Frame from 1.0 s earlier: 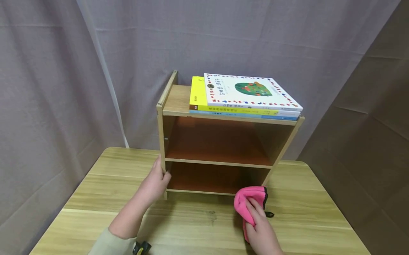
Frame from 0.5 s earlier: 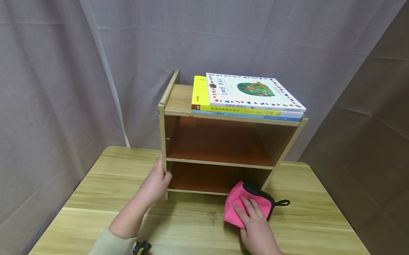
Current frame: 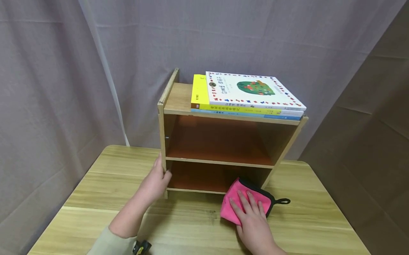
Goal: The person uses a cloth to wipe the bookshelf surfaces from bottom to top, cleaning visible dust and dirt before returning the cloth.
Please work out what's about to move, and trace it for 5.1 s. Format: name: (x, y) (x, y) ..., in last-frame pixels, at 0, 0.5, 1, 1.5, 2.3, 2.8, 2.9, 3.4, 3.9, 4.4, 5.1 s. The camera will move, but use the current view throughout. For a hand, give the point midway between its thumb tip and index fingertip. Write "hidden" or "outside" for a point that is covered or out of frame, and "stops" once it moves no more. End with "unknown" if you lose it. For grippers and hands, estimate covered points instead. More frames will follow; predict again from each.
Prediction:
pink cloth with black trim: (246, 203) (247, 202) (243, 201) (234, 200) (226, 200) (219, 199) (217, 199) (209, 198) (201, 197) (193, 196) (185, 196)
right hand: (241, 210) (243, 208) (237, 206) (228, 204) (220, 205) (212, 205) (210, 205) (203, 204) (195, 204) (187, 203) (178, 202)

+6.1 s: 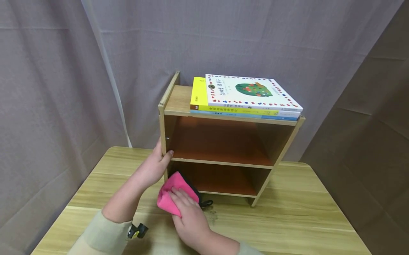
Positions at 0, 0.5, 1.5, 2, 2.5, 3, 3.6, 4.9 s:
pink cloth with black trim: (178, 193) (173, 197) (175, 203) (178, 207) (179, 208) (183, 209) (190, 214) (209, 197)
right hand: (178, 199) (170, 204) (171, 208) (174, 214) (179, 216) (184, 215) (197, 219) (217, 203)

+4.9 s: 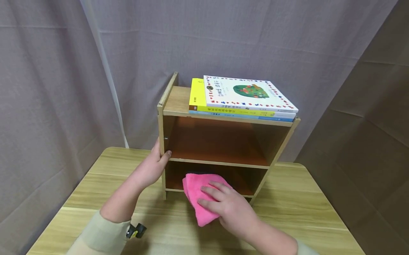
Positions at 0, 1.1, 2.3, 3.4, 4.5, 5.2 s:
pink cloth with black trim: (206, 196) (227, 183) (251, 183) (244, 180) (236, 182) (234, 182)
right hand: (214, 203) (233, 191) (258, 192) (240, 179) (229, 186) (225, 186)

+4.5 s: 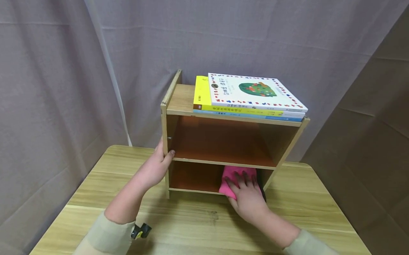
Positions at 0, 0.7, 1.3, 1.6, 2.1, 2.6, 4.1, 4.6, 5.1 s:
pink cloth with black trim: (240, 182) (238, 182) (232, 181) (228, 181) (220, 180) hidden (189, 179) stops
right hand: (233, 186) (229, 186) (221, 186) (219, 186) (211, 187) unknown

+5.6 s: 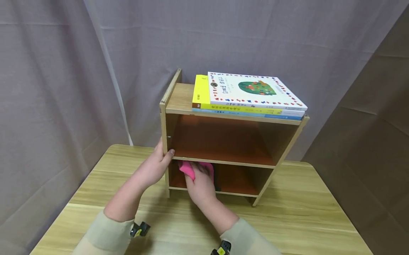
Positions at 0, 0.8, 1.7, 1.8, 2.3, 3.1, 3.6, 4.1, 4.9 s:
pink cloth with black trim: (197, 171) (187, 171) (178, 172) (178, 172) (178, 173) (186, 176) (186, 178) (186, 179) (196, 181)
right hand: (191, 165) (188, 162) (175, 168) (177, 169) (182, 171) (188, 181) (186, 184) (188, 184) (200, 187)

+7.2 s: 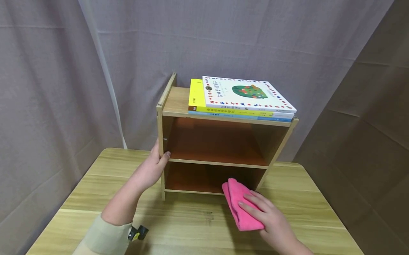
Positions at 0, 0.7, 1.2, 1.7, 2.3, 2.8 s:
pink cloth with black trim: (242, 205) (271, 212) (281, 213) (283, 206) (273, 208) (264, 207)
right hand: (254, 208) (284, 220) (298, 222) (293, 203) (285, 197) (273, 194)

